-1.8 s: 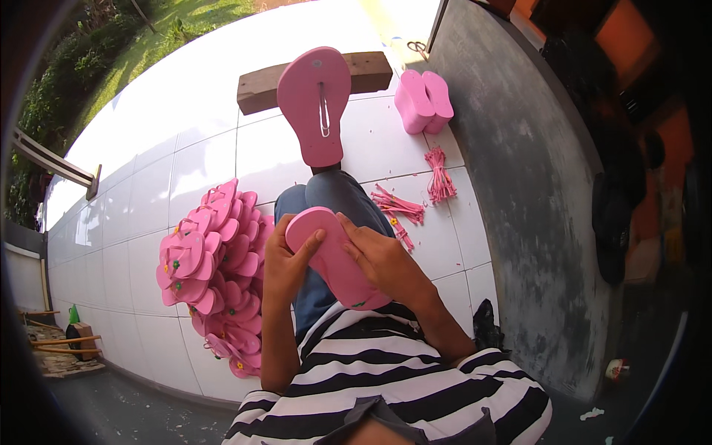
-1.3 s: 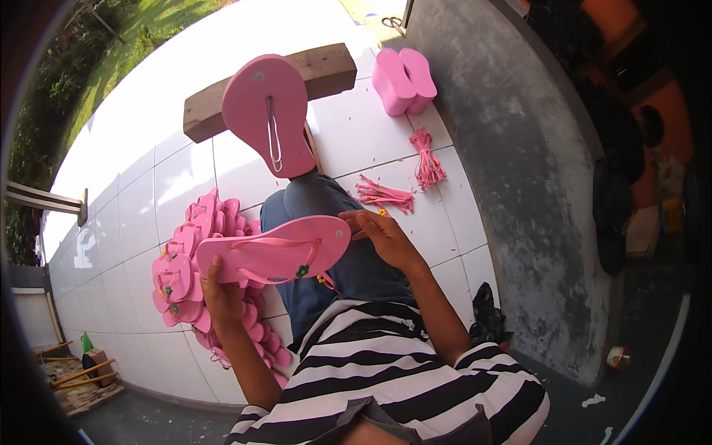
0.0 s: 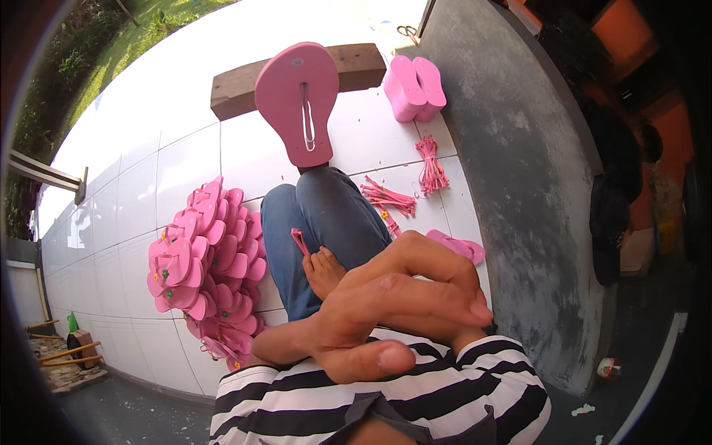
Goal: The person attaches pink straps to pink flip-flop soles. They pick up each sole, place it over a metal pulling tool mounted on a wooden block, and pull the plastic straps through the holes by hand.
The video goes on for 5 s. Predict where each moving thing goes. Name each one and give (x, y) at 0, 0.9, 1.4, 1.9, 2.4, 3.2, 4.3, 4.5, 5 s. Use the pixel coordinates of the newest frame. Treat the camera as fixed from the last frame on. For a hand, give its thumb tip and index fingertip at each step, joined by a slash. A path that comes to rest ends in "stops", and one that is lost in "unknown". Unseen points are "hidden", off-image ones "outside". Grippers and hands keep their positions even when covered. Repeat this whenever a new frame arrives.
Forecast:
pink flip-flop sole: (299, 102) (299, 102) (299, 102) (299, 102) (300, 106) (304, 107) (312, 154) (324, 188) (313, 222)
pink strap with yellow flower: (301, 243) (276, 260) (318, 202) (301, 219) (244, 149) (259, 174) (327, 275) (331, 305) (312, 257)
left hand: (401, 349)/(479, 302) (305, 260)/(300, 247) (335, 265)/(329, 247) (325, 235)/(321, 221) (277, 70)/(281, 56) (301, 75)/(301, 65) (302, 133)/(296, 114) (322, 220)/(304, 189) (303, 222)/(290, 202)
right hand: (313, 271)/(309, 256) (304, 277)/(303, 255) (355, 202)/(372, 199) (328, 246)/(322, 217) (331, 160)/(332, 147) (333, 151)/(331, 141) (310, 134)/(303, 121) (321, 219)/(318, 189) (319, 251)/(328, 241)

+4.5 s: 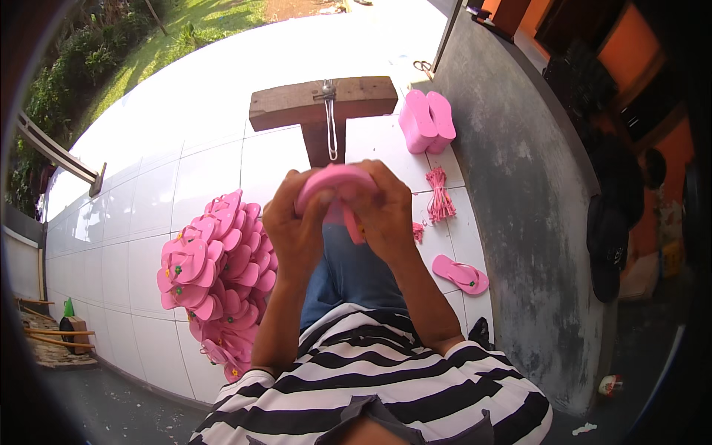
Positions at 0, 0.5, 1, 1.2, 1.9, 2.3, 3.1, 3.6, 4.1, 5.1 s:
pink flip-flop sole: (339, 195) (325, 230) (354, 220) (376, 213) (363, 172) (350, 115) (347, 125) stops
pink strap with yellow flower: (353, 226) (341, 244) (328, 262) (335, 248) (359, 198) (322, 195) (345, 219) (342, 211) (348, 205) (335, 185)
left hand: (337, 218)/(323, 193) (317, 227)/(308, 207) (300, 244)/(279, 221) (321, 228)/(310, 208) (337, 175)/(324, 158) (330, 102)/(313, 97) (328, 245)/(329, 241) (316, 232)/(315, 226) (341, 201)/(343, 198) (329, 103)/(322, 92)
right hand: (336, 217)/(335, 193) (330, 255)/(338, 248) (401, 212)/(376, 200) (362, 221)/(378, 200) (355, 185)/(371, 148) (342, 127)/(394, 102) (353, 235)/(351, 235) (376, 219)/(376, 202) (351, 198)/(348, 186) (342, 177)/(350, 170)

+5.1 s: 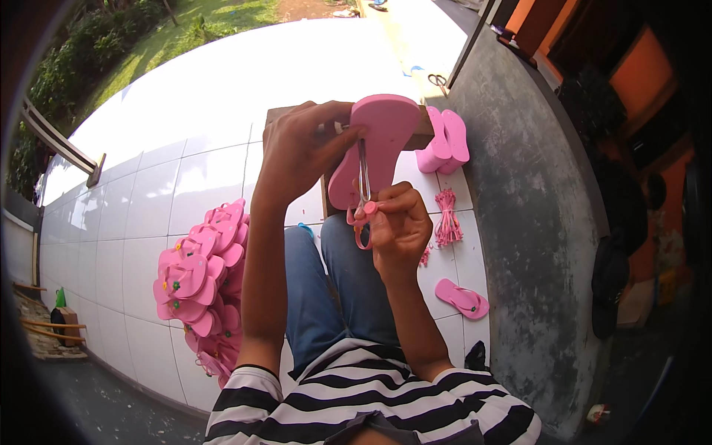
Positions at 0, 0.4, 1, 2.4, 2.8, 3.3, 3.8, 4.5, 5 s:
pink flip-flop sole: (375, 150) (376, 150) (382, 160) (386, 301) (347, 301) (335, 263) (339, 245) (343, 226) (349, 200)
pink strap with yellow flower: (360, 222) (375, 217) (382, 216) (385, 338) (347, 319) (352, 314) (359, 308) (405, 242) (405, 228)
left hand: (361, 130)/(353, 115) (365, 130)/(360, 115) (365, 153)/(355, 146) (387, 274)/(399, 266) (360, 270)/(364, 264) (338, 232)/(333, 227) (324, 219)/(323, 213) (385, 242)/(321, 224) (381, 196)/(325, 161)
right hand: (369, 213)/(379, 209) (368, 210)/(379, 205) (386, 216)/(377, 196) (378, 290)/(389, 249) (358, 287)/(374, 267) (325, 274)/(341, 268) (360, 295)/(364, 279) (372, 234)/(384, 221) (378, 222)/(390, 211)

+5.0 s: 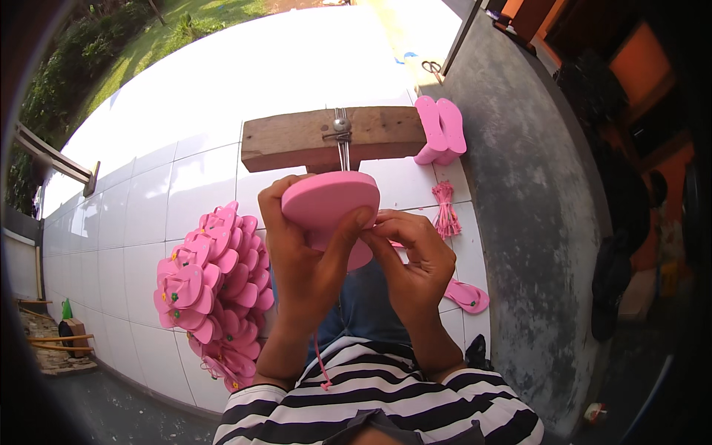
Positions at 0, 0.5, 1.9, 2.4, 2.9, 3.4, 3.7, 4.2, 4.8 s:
pink flip-flop sole: (333, 214) (332, 156) (330, 169) (330, 170) (328, 192) (334, 187) (340, 234) (346, 331) (304, 250)
pink strap with yellow flower: (392, 245) (335, 252) (353, 245) (349, 240) (346, 235) (355, 240) (362, 290) (368, 375) (285, 241)
left hand: (365, 214)/(304, 177) (323, 177)/(284, 143) (292, 182)/(277, 148) (331, 115)/(327, 104) (342, 169)/(332, 147) (347, 165)/(337, 142) (348, 213)/(336, 194) (338, 313)/(335, 298) (267, 304)/(276, 285)
right hand: (364, 236)/(377, 224) (333, 220)/(362, 207) (372, 210)/(352, 227) (366, 199)/(353, 221) (365, 189)/(353, 209) (369, 179)/(356, 148) (371, 199)/(344, 184) (354, 329)/(365, 293) (459, 283)/(480, 264)

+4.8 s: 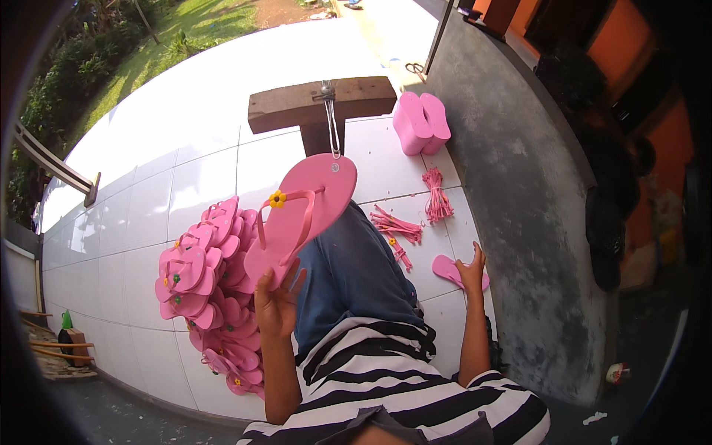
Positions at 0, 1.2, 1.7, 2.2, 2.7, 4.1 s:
pink flip-flop with green flower: (458, 273) (415, 246) (379, 232) (315, 252) (163, 356) hidden
pink flip-flop sole: (300, 219) (374, 203) (375, 210) (301, 245) (160, 340) hidden
pink strap with yellow flower: (283, 211) (385, 186) (375, 207) (307, 246) (149, 352) hidden
left hand: (266, 272)/(275, 256) (363, 229)/(368, 222) (349, 250)/(366, 242) (302, 292)/(308, 279) (180, 357)/(178, 347) (280, 83)/(288, 95)
right hand: (455, 262)/(473, 242) (410, 296)/(449, 257) (358, 272)/(395, 237) (311, 302)/(333, 240) (308, 289)/(303, 256) (416, 142)/(427, 135)

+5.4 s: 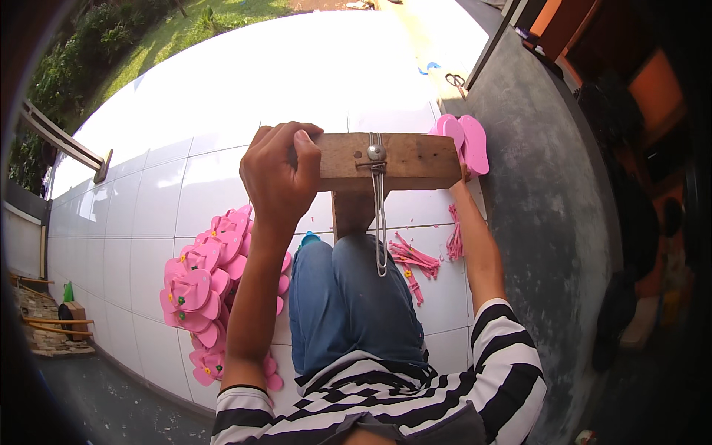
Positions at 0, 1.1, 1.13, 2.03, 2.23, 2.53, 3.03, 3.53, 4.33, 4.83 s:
pink flip-flop sole: (449, 136) (372, 276) (373, 275) (362, 244) (358, 214) (356, 184) (349, 182) (360, 188) (355, 187) (355, 191)
pink flip-flop sole: (474, 144) (474, 144) (474, 144) (474, 144) (474, 144) (474, 144) (474, 144) (474, 144) (466, 143) (485, 213)
left hand: (301, 133)/(312, 135) (368, 293)/(362, 284) (369, 290)/(361, 281) (368, 246)/(343, 220) (362, 204)/(332, 171) (364, 178)/(324, 142) (350, 176)/(334, 134) (360, 177)/(341, 133) (367, 186)/(333, 134) (353, 173)/(323, 128)
right hand: (441, 157)/(453, 160) (379, 289)/(395, 271) (379, 287)/(394, 270) (376, 253)/(395, 222) (371, 217)/(400, 188) (368, 187)/(420, 181) (353, 200)/(354, 176) (474, 169)/(472, 170) (477, 164)/(477, 166) (440, 235)/(443, 224)

